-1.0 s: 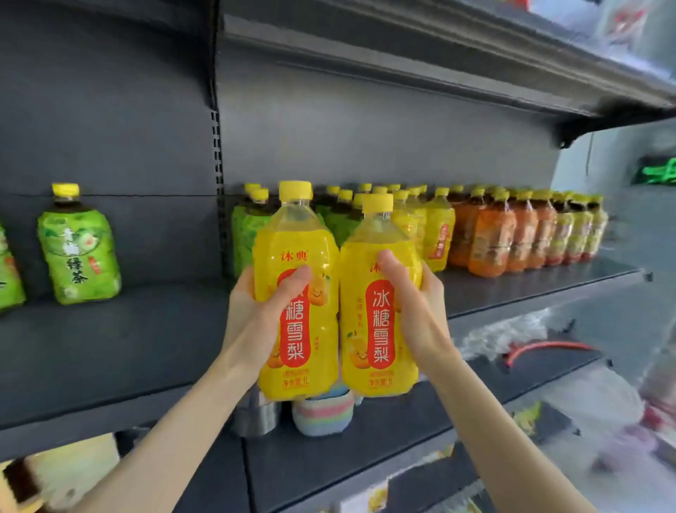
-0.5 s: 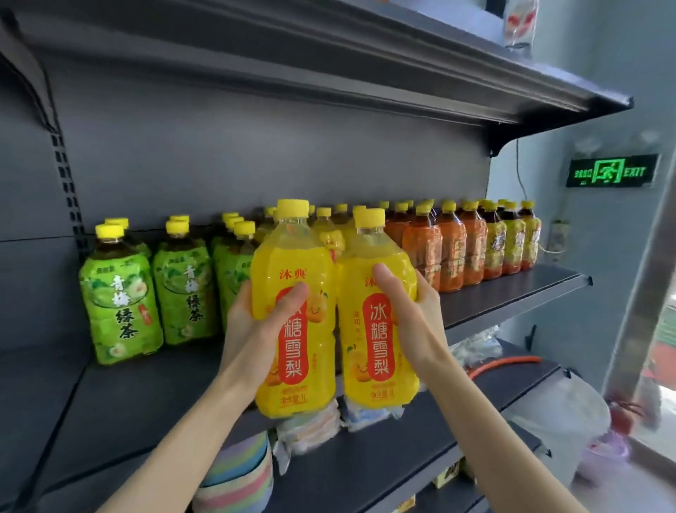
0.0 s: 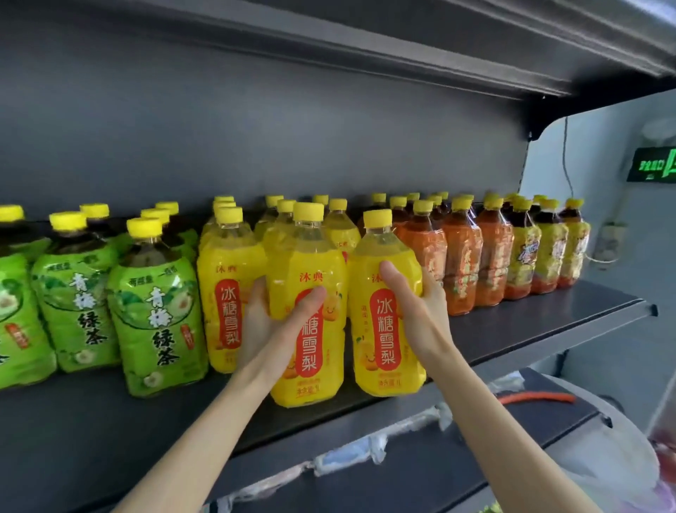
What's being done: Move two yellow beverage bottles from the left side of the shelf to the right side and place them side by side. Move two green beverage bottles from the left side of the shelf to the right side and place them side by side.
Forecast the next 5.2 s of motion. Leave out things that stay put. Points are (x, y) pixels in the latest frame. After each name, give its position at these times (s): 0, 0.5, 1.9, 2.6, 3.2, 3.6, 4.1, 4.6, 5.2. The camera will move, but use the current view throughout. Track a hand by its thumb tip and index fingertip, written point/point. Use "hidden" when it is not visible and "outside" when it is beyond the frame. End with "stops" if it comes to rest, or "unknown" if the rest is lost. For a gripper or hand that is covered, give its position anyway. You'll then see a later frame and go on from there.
yellow pear drink bottle: (307, 310) (337, 302) (305, 280) stops
yellow pear drink bottle: (386, 309) (384, 291) (354, 275) (354, 274) (355, 275) (349, 286) stops
left hand: (322, 290)/(296, 262) (358, 303)/(289, 269) (309, 326)/(278, 311) (305, 331)/(265, 294) (291, 343)/(273, 335) (168, 348)/(161, 349) outside outside outside
right hand: (384, 262)/(382, 261) (392, 268)/(396, 249) (353, 306)/(376, 271) (354, 307)/(376, 271) (373, 327)/(378, 299) (270, 309)/(271, 302) outside outside outside

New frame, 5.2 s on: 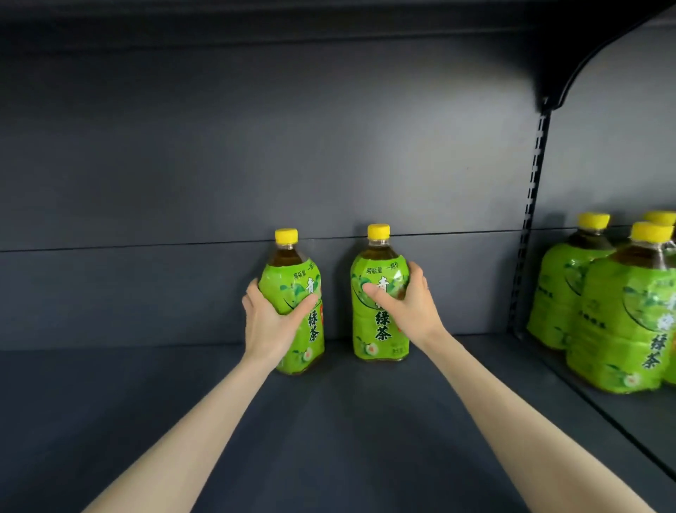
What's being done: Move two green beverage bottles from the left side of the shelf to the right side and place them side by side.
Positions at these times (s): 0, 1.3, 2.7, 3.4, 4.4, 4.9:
green plum tea bottle: (292, 305) (556, 418) outside outside outside outside
green plum tea bottle: (380, 296) outside outside outside outside outside
left hand: (318, 297)/(264, 276) (613, 389)/(526, 347) outside outside outside/(668, 369) outside
right hand: (357, 285)/(397, 264) outside outside outside outside outside

